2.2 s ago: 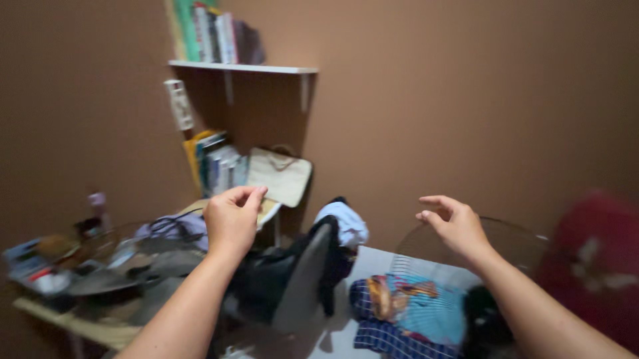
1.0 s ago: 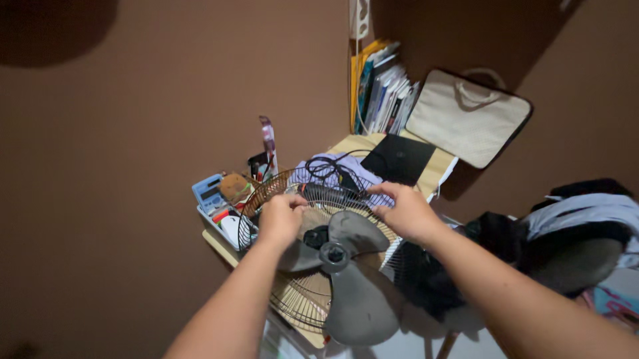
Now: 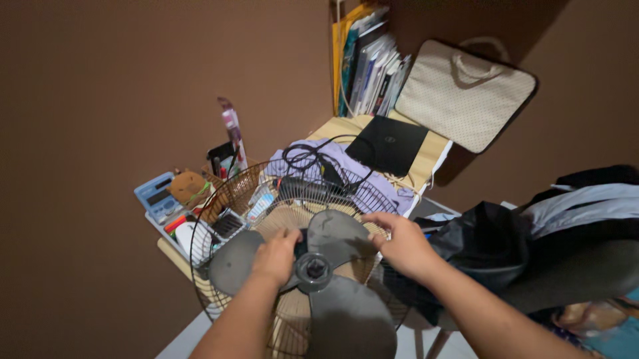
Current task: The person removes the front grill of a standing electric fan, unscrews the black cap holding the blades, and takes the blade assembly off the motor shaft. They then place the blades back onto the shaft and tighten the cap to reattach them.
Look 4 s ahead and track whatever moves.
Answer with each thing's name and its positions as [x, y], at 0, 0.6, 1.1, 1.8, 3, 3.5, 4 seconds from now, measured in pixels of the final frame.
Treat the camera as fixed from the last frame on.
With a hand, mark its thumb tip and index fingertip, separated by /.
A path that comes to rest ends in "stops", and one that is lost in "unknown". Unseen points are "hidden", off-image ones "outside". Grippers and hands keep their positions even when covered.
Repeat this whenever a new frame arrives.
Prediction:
black plastic locking ring: [300, 242] [304, 239] [305, 237] [320, 209] hidden hidden hidden
left hand: [291, 255]/[298, 239] [303, 257]/[302, 229] [308, 257]/[308, 230] [324, 223]/[308, 197] unknown
right hand: [367, 235]/[361, 214] [392, 244]/[386, 229] [385, 244]/[379, 231] [392, 238]/[384, 223] unknown

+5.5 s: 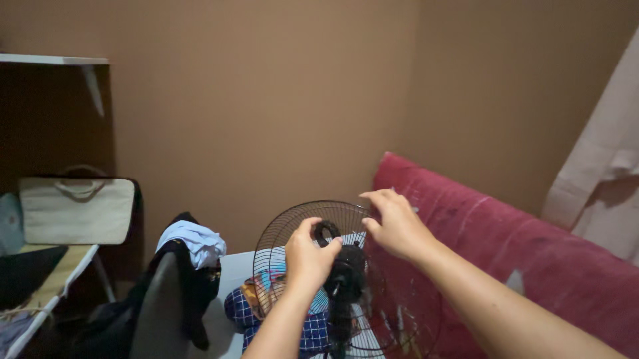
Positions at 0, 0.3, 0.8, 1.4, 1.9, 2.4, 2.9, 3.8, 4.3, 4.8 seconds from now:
black plastic locking ring: [326, 234] [325, 232] [304, 262] [323, 288] [322, 282] [329, 285] [324, 284] [324, 281] [331, 280] [333, 276]
left hand: [339, 239]/[320, 221] [337, 236]/[317, 225] [314, 263]/[298, 254] [331, 286]/[315, 286] [335, 283]/[315, 279] [339, 289]/[326, 273] [330, 278]/[316, 283] [320, 275]/[313, 276] [313, 267]/[306, 257] [331, 269]/[329, 256]
right hand: [364, 221]/[362, 196] [377, 227]/[377, 192] [365, 236]/[364, 204] [383, 233]/[367, 211] [391, 242]/[368, 212] stops

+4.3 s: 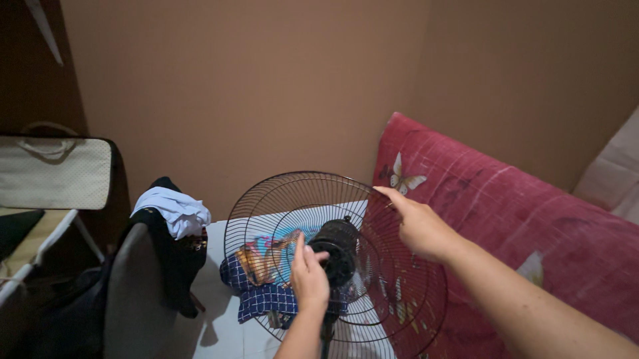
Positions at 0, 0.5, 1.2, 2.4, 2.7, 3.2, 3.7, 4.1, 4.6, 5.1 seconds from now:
left hand: [307, 248]/[301, 235] [328, 251]/[326, 235] [311, 250]/[298, 248] [329, 254]/[321, 269] [334, 257]/[317, 270] [345, 269]/[323, 247] [344, 265]/[318, 252] [330, 252]/[330, 266] [335, 255]/[319, 267] [331, 272]/[337, 252]
right hand: [407, 222]/[375, 186] [407, 225]/[378, 187] [410, 230]/[379, 189] [412, 229]/[381, 191] [413, 227]/[382, 190] [417, 227]/[385, 190] [418, 229]/[385, 191] [417, 227]/[386, 192] [412, 224]/[381, 188] [413, 226]/[381, 191]

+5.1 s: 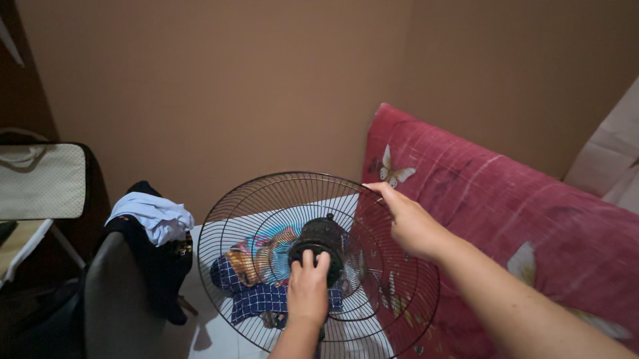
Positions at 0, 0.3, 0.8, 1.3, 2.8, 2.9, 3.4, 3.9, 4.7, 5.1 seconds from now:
left hand: [320, 275]/[324, 255] [319, 253]/[297, 268] [328, 260]/[301, 261] [321, 264]/[300, 276] [315, 273]/[315, 258] [324, 280]/[312, 256] [327, 259]/[300, 258] [332, 278]/[312, 253] [319, 272]/[320, 251] [323, 261]/[293, 270]

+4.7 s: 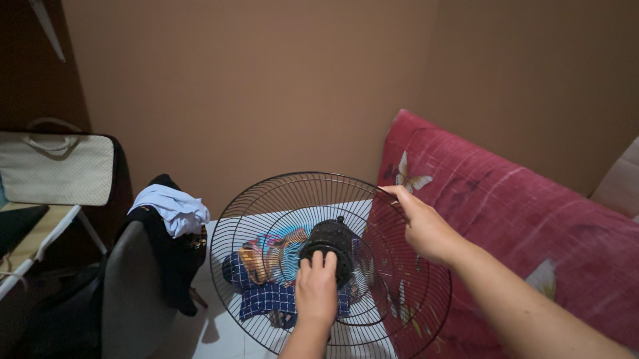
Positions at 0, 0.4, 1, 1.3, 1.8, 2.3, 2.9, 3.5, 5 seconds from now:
left hand: [329, 272]/[331, 252] [334, 262]/[303, 269] [332, 278]/[314, 264] [324, 258]/[300, 274] [331, 262]/[307, 266] [336, 269]/[312, 259] [320, 258]/[309, 274] [324, 259]/[304, 262] outside
right hand: [413, 228]/[382, 191] [412, 227]/[380, 190] [412, 227]/[377, 191] [410, 228]/[374, 193] [414, 228]/[379, 191] [404, 223]/[385, 194] [389, 215]/[377, 193] [386, 210]/[378, 194] outside

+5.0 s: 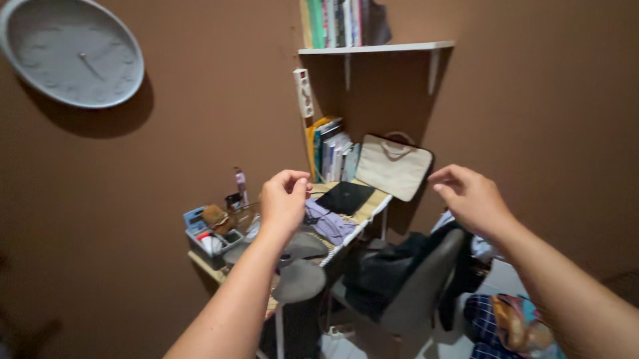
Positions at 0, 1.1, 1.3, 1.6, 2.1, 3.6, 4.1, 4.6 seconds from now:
small black blade cap: hidden [282, 247] [282, 247] [282, 247] [286, 248] hidden [271, 235] hidden
left hand: [304, 179]/[308, 178] [269, 208]/[267, 203] [274, 214]/[270, 209] [282, 237]/[279, 227] [288, 260]/[289, 244] [285, 241]/[283, 245] [267, 235]/[273, 229] [286, 258]/[278, 247]
right hand: [438, 188]/[433, 180] [325, 197]/[323, 189] [316, 200]/[315, 192] [309, 214]/[309, 205] [311, 229]/[311, 223] [327, 227]/[325, 224] [317, 220]/[315, 218] [318, 224]/[316, 222]

